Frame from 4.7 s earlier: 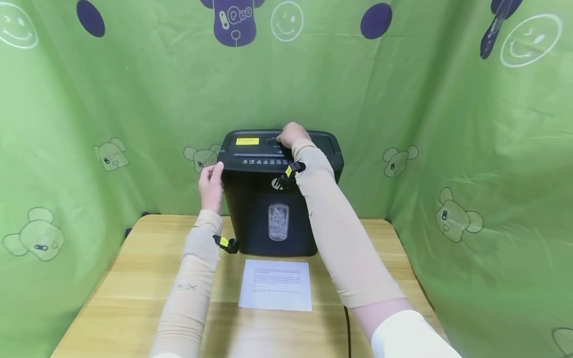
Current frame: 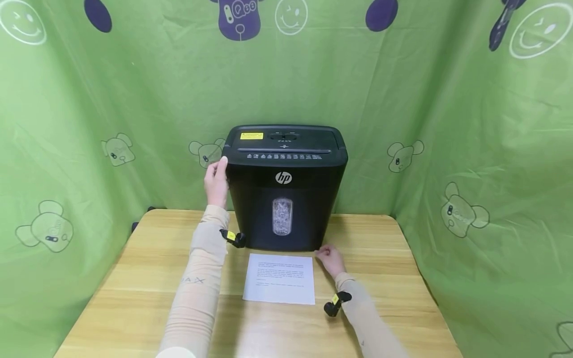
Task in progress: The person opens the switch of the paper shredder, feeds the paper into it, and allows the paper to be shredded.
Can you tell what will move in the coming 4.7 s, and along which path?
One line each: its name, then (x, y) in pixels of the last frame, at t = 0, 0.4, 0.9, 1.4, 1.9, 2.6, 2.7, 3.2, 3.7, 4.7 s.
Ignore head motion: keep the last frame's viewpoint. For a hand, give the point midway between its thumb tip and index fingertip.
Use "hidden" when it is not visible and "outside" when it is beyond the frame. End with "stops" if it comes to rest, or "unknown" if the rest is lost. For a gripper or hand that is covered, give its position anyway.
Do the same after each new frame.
white printed paper sheet: (279, 278) (279, 278) (280, 279) (282, 282) (285, 280) (286, 271) (286, 270) (284, 267) (283, 258) (284, 238)
left hand: (241, 161) (242, 165) (241, 188) (240, 212) (241, 231) (254, 248) (256, 250) (265, 259) (265, 255) (262, 233)
right hand: (332, 250) (324, 256) (323, 260) (324, 263) (326, 259) (330, 251) (330, 250) (331, 248) (331, 242) (337, 227)

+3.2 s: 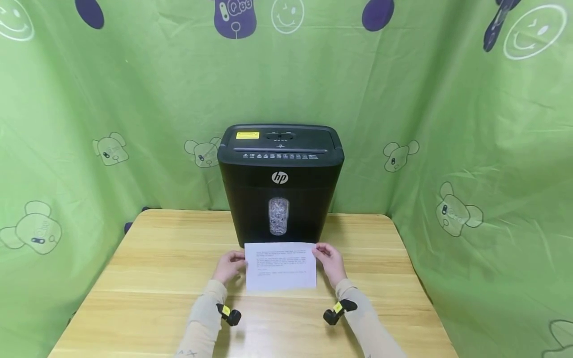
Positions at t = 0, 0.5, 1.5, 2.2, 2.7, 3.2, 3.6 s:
white printed paper sheet: (280, 266) (280, 258) (281, 238) (280, 220) (281, 207) (278, 186) (278, 161)
left hand: (262, 259) (261, 255) (258, 234) (255, 214) (255, 203) (249, 181) (246, 157)
right hand: (327, 247) (327, 241) (333, 227) (335, 217) (338, 205) (338, 184) (341, 160)

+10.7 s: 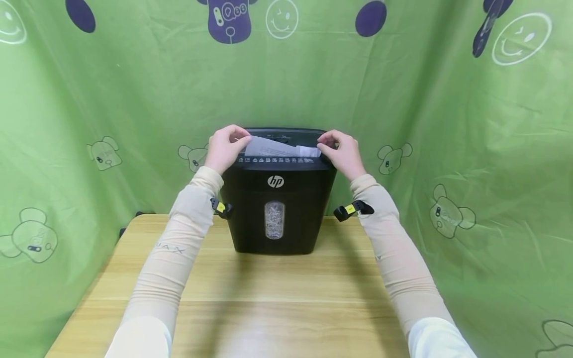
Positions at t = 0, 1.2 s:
left hand: (264, 137) (238, 142)
right hand: (332, 143) (352, 147)

